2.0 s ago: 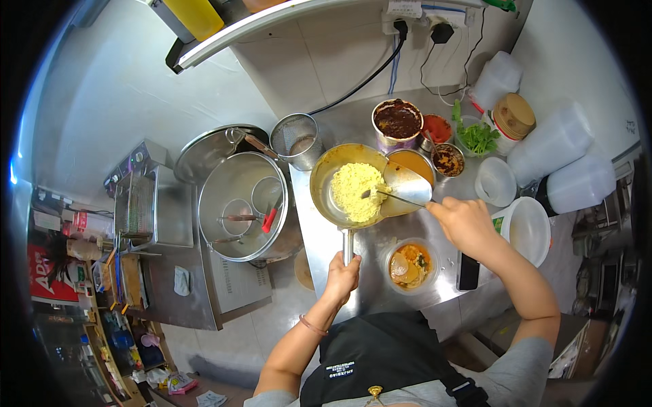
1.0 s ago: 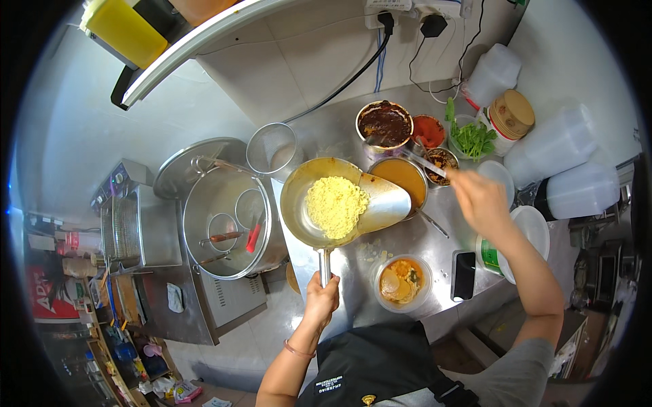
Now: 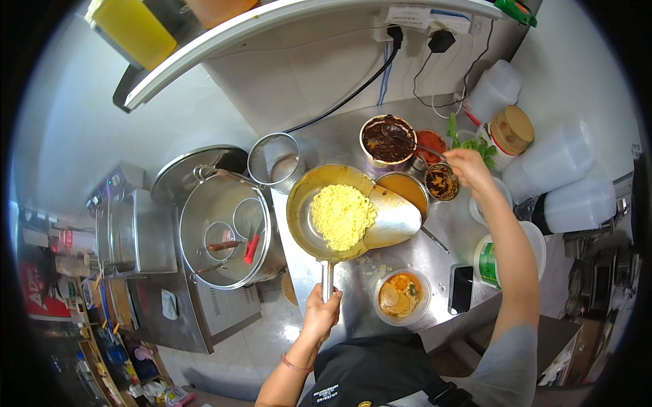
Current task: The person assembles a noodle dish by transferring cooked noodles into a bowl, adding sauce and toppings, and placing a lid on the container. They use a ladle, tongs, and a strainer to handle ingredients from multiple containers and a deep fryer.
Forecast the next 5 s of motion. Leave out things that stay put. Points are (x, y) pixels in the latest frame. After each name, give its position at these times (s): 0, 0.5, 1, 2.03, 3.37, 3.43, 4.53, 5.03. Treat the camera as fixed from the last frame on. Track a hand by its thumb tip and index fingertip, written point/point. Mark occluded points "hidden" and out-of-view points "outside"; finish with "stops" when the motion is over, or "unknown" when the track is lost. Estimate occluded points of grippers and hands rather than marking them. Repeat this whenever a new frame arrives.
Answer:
steel pan with wide spout: (341, 212) (355, 206) (344, 212) (364, 218) (316, 250) (317, 249) (328, 246) (318, 244)
long-handled metal spoon: (418, 146) (392, 208) (470, 172) (424, 214) (343, 274) (349, 266) (342, 267) (361, 247)
portion of yellow noodles: (342, 216) (356, 210) (348, 217) (365, 223) (312, 265) (314, 266) (318, 256) (318, 252)
left hand: (340, 291)/(335, 293) (348, 289)/(344, 290) (337, 294)/(333, 294) (352, 299)/(346, 299) (326, 321)/(320, 321) (325, 320)/(319, 320) (334, 316)/(330, 314) (333, 314)/(328, 314)
right hand: (450, 162)/(444, 160) (434, 228)/(425, 218) (488, 195)/(486, 190) (468, 239)/(464, 232) (364, 269)/(362, 266) (364, 270)/(362, 266) (372, 270)/(368, 265) (414, 270)/(406, 261)

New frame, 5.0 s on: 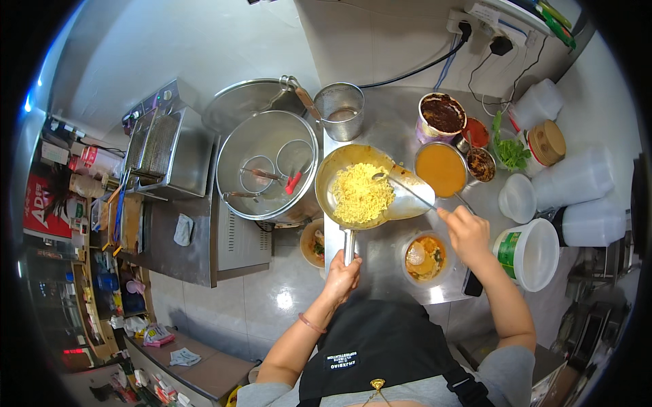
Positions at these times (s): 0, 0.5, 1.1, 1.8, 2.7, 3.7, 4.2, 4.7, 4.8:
steel pan with wide spout: (364, 186) (416, 166) (417, 170) (418, 175) (376, 195) (407, 223) (398, 221) (356, 209) (336, 209)
long-handled metal spoon: (407, 190) (495, 164) (495, 177) (470, 184) (409, 206) (455, 269) (450, 276) (421, 249) (385, 241)
portion of yellow noodles: (362, 193) (411, 174) (412, 178) (413, 181) (371, 210) (432, 264) (427, 261) stops
left hand: (361, 259)/(356, 259) (396, 242)/(392, 240) unknown
right hand: (450, 223)/(445, 212) (509, 198)/(510, 190) (505, 197)/(504, 193) (497, 216)/(495, 210) (425, 223)/(423, 220) (476, 289)/(477, 288) (472, 301)/(471, 294) (449, 284)/(451, 275) (419, 271)/(419, 262)

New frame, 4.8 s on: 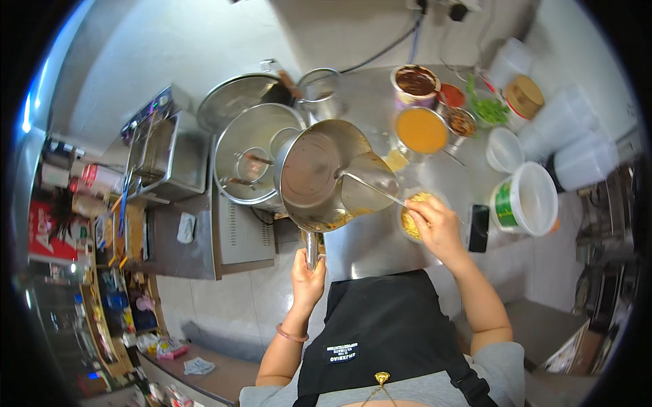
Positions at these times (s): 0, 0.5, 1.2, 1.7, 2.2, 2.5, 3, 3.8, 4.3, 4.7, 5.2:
steel pan with wide spout: (327, 175) (217, 222) (274, 205) (344, 183) stops
long-handled metal spoon: (373, 188) (283, 212) (379, 197) (454, 228) (428, 225) (428, 223) (436, 230) (436, 231) (442, 226) (368, 187) (355, 171)
portion of yellow noodles: (415, 216) (415, 216) (415, 216) (415, 216) (426, 214) (424, 209) (427, 209) (421, 217) (416, 217) stops
left hand: (322, 259)/(315, 254) (248, 287)/(241, 288) (299, 268)/(295, 268) (357, 239)/(345, 227) (404, 233)/(400, 229) (403, 234)/(399, 232) (401, 231)/(398, 229) (398, 237)/(395, 238) (397, 240)/(395, 238) (335, 259)/(325, 246) (246, 231)/(247, 229)
right hand: (412, 214)/(410, 205) (325, 218)/(318, 213) (407, 232)/(403, 224) (466, 265)/(466, 255) (450, 255)/(447, 244) (459, 252)/(453, 238) (471, 250)/(461, 239) (454, 263)/(452, 252) (457, 264)/(457, 253) (397, 203)/(396, 199) (285, 169)/(288, 148)

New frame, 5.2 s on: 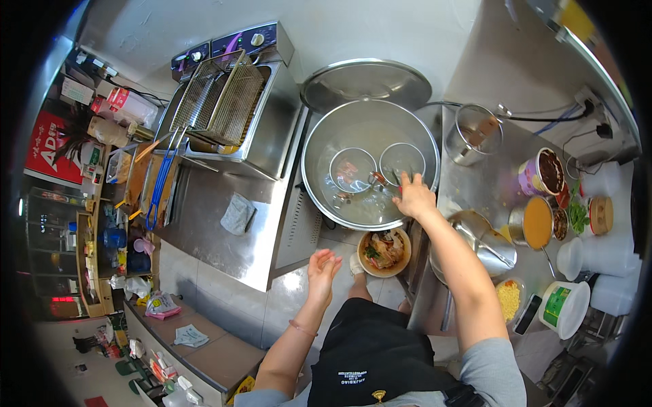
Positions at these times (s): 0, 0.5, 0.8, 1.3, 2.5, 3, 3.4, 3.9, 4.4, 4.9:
metal tongs with red handle: (399, 183) (432, 185) (422, 202) (435, 216) (467, 263) (504, 258) (490, 277) (540, 249) (532, 319) (527, 319)
mesh strainer basket with wooden handle: (401, 163) (401, 163) (401, 163) (401, 163) (400, 177) (368, 210) (377, 219) (454, 187) (541, 139) (504, 105)
mesh strainer basket with wooden handle: (352, 170) (343, 157) (347, 165) stops
left hand: (333, 257)/(330, 252) (341, 185)/(340, 188) (343, 201)/(343, 204) (353, 206)/(362, 206) (354, 196)/(348, 200) (300, 275)/(305, 274) (362, 287)/(368, 284) (335, 250)/(343, 253) (541, 197)/(536, 190) (517, 112)/(506, 105)
right hand: (402, 200)/(411, 175) (444, 226)/(456, 208) (434, 252)/(448, 233) (431, 272)/(444, 255) (454, 323)/(464, 304) (497, 311)/(507, 284) (484, 317)/(496, 290) (514, 310)/(533, 290) (491, 357)/(505, 345) (486, 359)/(501, 347)

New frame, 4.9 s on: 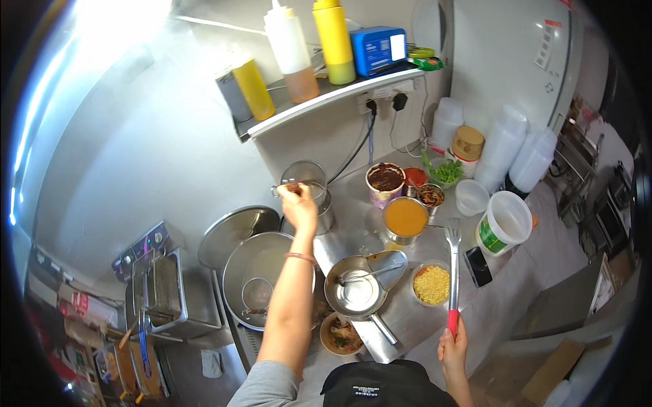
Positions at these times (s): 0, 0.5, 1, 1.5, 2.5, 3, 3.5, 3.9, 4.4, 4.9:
metal tongs with red handle: (453, 277) (449, 282) (386, 268) (384, 290) (368, 294) (358, 298) (360, 300) (354, 299) stops
mesh strainer basket with wooden handle: (304, 182) (314, 192) stops
mesh strainer basket with wooden handle: (258, 295) (258, 295) (258, 295) (256, 292) (275, 288) (262, 293) stops
left hand: (302, 184)/(293, 187) (294, 203)/(278, 194) (240, 332)/(261, 329) (267, 299)/(264, 302) (289, 314)/(288, 317) (284, 315)/(284, 318) (286, 319)/(285, 322) (285, 316)/(284, 317) stops
right hand: (446, 331)/(457, 312) (440, 334)/(450, 316) (396, 322)/(404, 301) (393, 345)/(403, 325) (375, 345)/(385, 325) (370, 350)/(380, 329) (370, 352)/(380, 331) (367, 351)/(376, 330) stops

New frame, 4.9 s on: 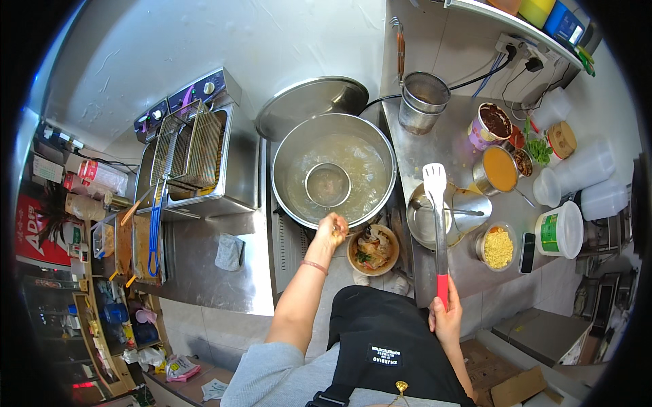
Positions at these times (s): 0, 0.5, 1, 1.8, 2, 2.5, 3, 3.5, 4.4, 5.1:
metal tongs with red handle: (440, 233) (440, 234) (434, 234) (368, 198) (360, 193) (356, 193) (357, 186) (352, 188) (351, 191) (355, 186)
mesh strainer basket with wooden handle: (328, 185) (331, 184) (335, 182) stops
left hand: (337, 214)/(334, 218) (337, 215)/(334, 220) (336, 223)/(336, 222) (335, 231)/(333, 222) stops
right hand: (436, 297)/(446, 275) (438, 297)/(447, 275) (434, 296)/(445, 274) (399, 219)/(393, 206) (388, 207)/(383, 197) (382, 208)/(375, 196) (384, 203)/(379, 192) (374, 204)/(371, 193) (375, 208)/(372, 196) (376, 201)/(374, 190)

